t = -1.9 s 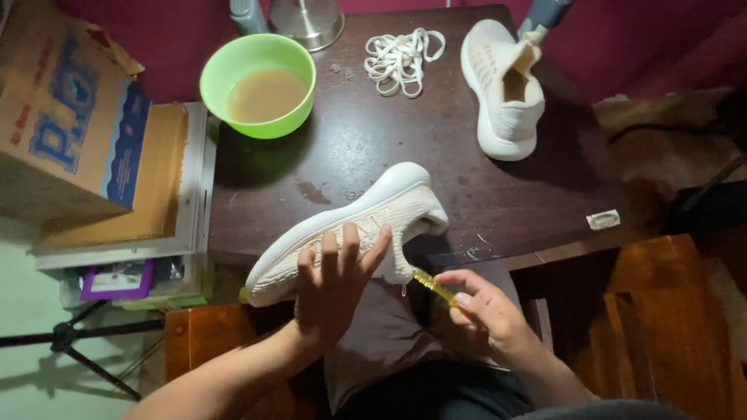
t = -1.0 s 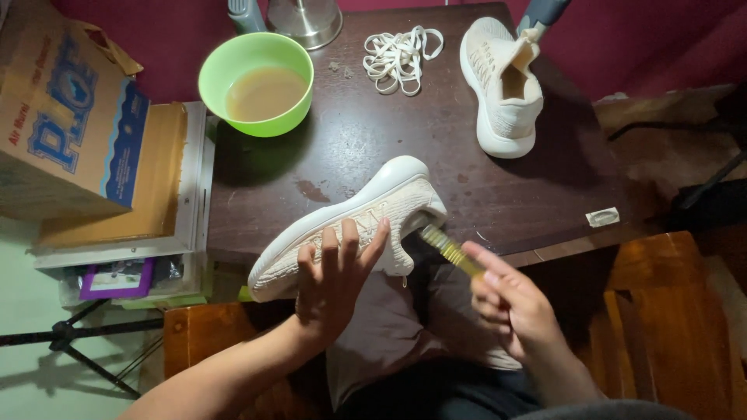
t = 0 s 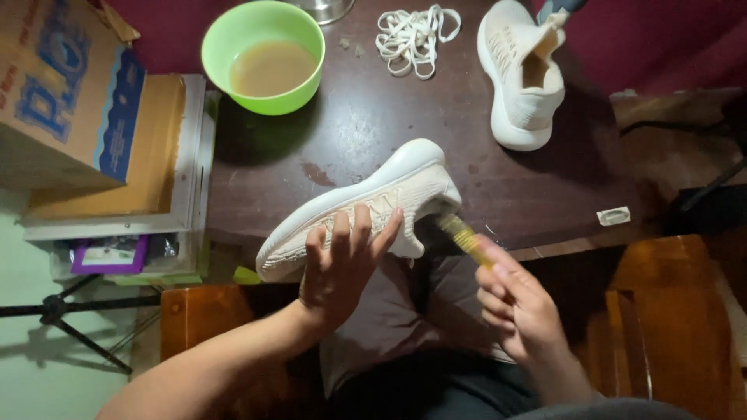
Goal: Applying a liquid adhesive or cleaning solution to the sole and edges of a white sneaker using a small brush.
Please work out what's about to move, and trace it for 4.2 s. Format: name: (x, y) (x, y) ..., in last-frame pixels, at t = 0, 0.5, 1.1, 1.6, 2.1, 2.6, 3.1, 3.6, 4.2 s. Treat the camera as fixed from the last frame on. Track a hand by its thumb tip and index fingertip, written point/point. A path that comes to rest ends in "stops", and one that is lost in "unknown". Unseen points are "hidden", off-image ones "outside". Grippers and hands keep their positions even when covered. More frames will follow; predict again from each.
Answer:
yellow toothbrush: (470, 243) (473, 240) (451, 268) (449, 266) (452, 251) (457, 249) (456, 258) (473, 252) (480, 235)
left hand: (367, 225)/(401, 206) (373, 232)/(386, 226) (369, 234)/(393, 225) (381, 251)/(380, 210) (391, 231)/(378, 205) (373, 209)/(374, 211) (407, 263)/(383, 206) (365, 220)/(391, 209) (364, 217)/(392, 203)
right hand: (494, 269)/(476, 238) (493, 268)/(480, 235) (470, 293)/(450, 255) (471, 287)/(451, 253) (476, 281)/(459, 246) (478, 280)/(464, 244) (474, 282)/(466, 244) (494, 286)/(483, 247) (508, 269)/(497, 229)

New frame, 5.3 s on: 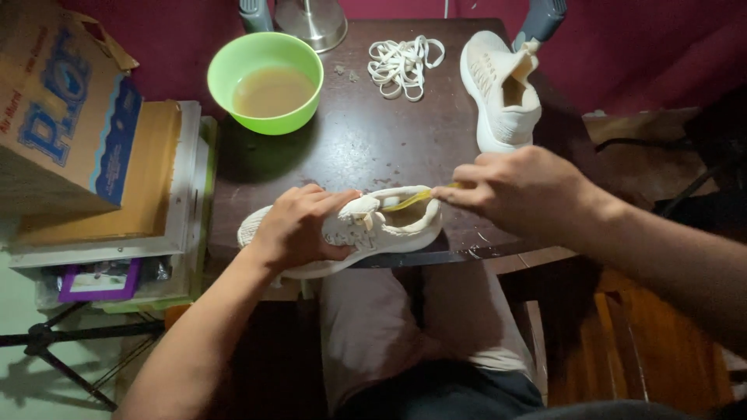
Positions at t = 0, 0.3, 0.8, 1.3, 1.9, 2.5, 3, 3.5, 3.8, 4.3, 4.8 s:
white knit sneaker: (344, 230) (343, 229) (340, 227) (340, 225) (342, 226) (343, 226) (342, 224) (342, 225) (343, 224) (341, 221) (330, 202)
yellow toothbrush: (427, 195) (426, 189) (397, 205) (394, 208) (420, 200) (406, 202) (412, 198) (411, 198) (417, 198) (431, 194) (430, 186)
left hand: (347, 252)/(357, 197) (352, 248)/(360, 195) (349, 248)/(358, 191) (349, 246)/(358, 192) (352, 248)/(359, 192) (354, 250)/(358, 188) (353, 248)/(356, 184) (353, 247)/(358, 186) (352, 246)/(358, 185) (349, 245)/(355, 185) (341, 225)/(354, 176)
right hand: (478, 188)/(433, 190) (453, 184)/(434, 181) (441, 199)/(441, 205) (431, 226)/(425, 213) (463, 207)/(451, 206) (449, 208)/(436, 213) (453, 202)/(440, 207) (455, 205)/(437, 205) (456, 208)/(439, 208) (466, 206)/(458, 210) (465, 212)/(441, 195)

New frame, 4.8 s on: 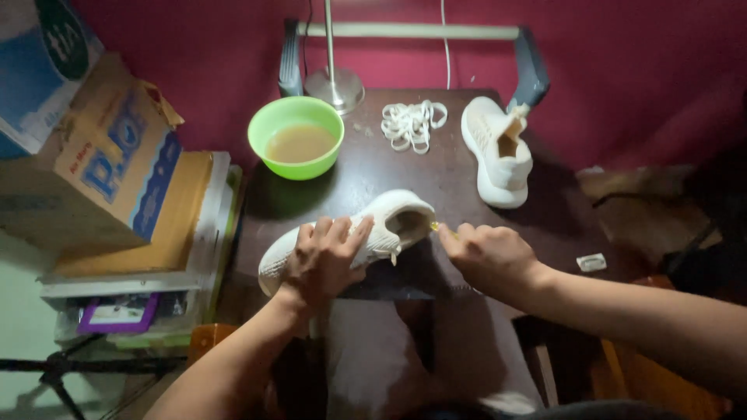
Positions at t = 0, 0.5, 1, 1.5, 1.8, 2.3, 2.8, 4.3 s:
white knit sneaker: (349, 239) (349, 247) (347, 252) (348, 253) (346, 254) (348, 248) (349, 249) (357, 256)
yellow toothbrush: (438, 228) (428, 252) (421, 270) (432, 270) (434, 262) (421, 282) (416, 292) (503, 231)
left hand: (358, 261)/(371, 217) (362, 254)/(382, 233) (357, 256)/(375, 232) (357, 253)/(379, 234) (370, 251)/(380, 238) (368, 251)/(381, 240) (370, 250)/(384, 239) (376, 262)/(393, 246)
right hand: (470, 251)/(448, 235) (466, 281)/(436, 256) (438, 296)/(424, 271) (445, 288)/(435, 264) (443, 285)/(433, 261) (434, 306)/(423, 281) (434, 319)/(420, 294) (525, 270)/(518, 243)

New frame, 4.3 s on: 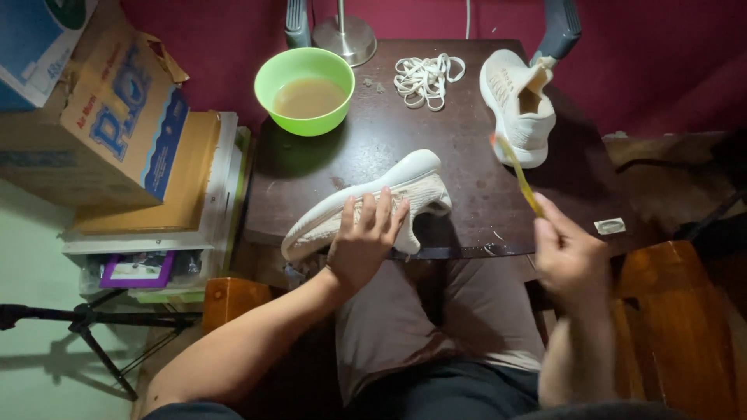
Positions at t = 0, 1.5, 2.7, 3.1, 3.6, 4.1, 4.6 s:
white knit sneaker: (369, 210) (372, 212) (354, 216) (367, 201) stops
yellow toothbrush: (523, 183) (414, 222) (508, 196) (454, 235) (449, 225) (469, 206) (450, 212)
left hand: (389, 216)/(406, 200) (402, 220)/(406, 206) (358, 192)/(363, 166) (340, 182)/(344, 164) (337, 177)/(341, 160) (340, 179)/(346, 162) (341, 182)/(346, 165)
right hand: (544, 223)/(538, 195) (436, 243)/(418, 221) (523, 236)/(520, 215) (470, 279)/(463, 250) (470, 268)/(461, 243) (490, 253)/(478, 226) (462, 263)/(454, 235)

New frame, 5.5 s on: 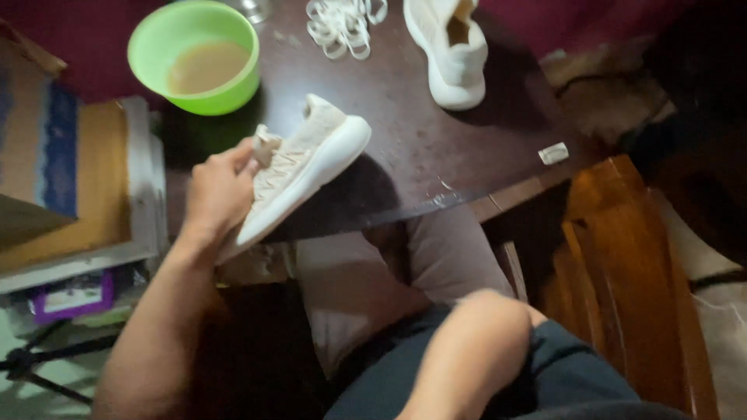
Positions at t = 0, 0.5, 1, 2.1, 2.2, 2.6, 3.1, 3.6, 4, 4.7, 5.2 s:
white knit sneaker: (294, 175) (299, 172) (298, 179) (296, 173) (296, 177) (300, 190) (319, 196) (335, 213) (324, 210) (316, 200) (325, 210)
yellow toothbrush: hidden hidden hidden (355, 213) (395, 176) (434, 170) (368, 204) (388, 199) (389, 219) (382, 254) (432, 164)
left hand: (255, 162)/(260, 143) (261, 168)/(266, 150) (259, 169)/(267, 155) (258, 172)/(256, 130) (263, 166)/(252, 128) (322, 229)/(278, 131) (299, 177)/(351, 190) (301, 197)/(330, 198) (304, 193)/(321, 148) (299, 192)/(303, 123) (305, 196)/(315, 142)

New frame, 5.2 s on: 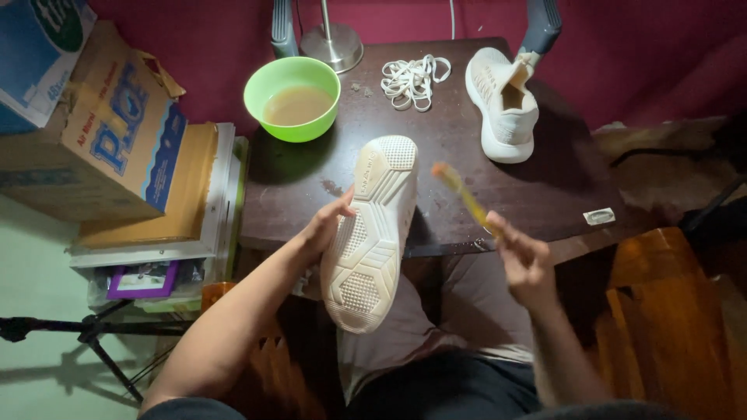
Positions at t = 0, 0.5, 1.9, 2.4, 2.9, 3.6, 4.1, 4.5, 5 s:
white knit sneaker: (370, 231) (378, 242) (376, 235) (374, 227) (369, 220) (358, 208) (360, 204) (359, 208) (362, 211)
yellow toothbrush: (472, 203) (469, 174) (412, 269) (395, 291) (369, 331) (415, 281) (400, 276) (380, 309) (384, 331)
left hand: (355, 215)/(371, 172) (382, 223)/(387, 178) (358, 196)/(370, 178) (359, 195)/(361, 173) (347, 187)/(356, 164) (336, 182)/(340, 157) (340, 181)/(342, 155) (342, 182)/(340, 155) (349, 186)/(347, 155)
right hand: (497, 232)/(485, 211) (489, 225)/(469, 206) (463, 279)/(434, 262) (440, 305)/(408, 291) (434, 339)/(398, 321) (459, 324)/(439, 306) (445, 318)/(415, 290) (437, 326)/(402, 310) (433, 317)/(409, 316)

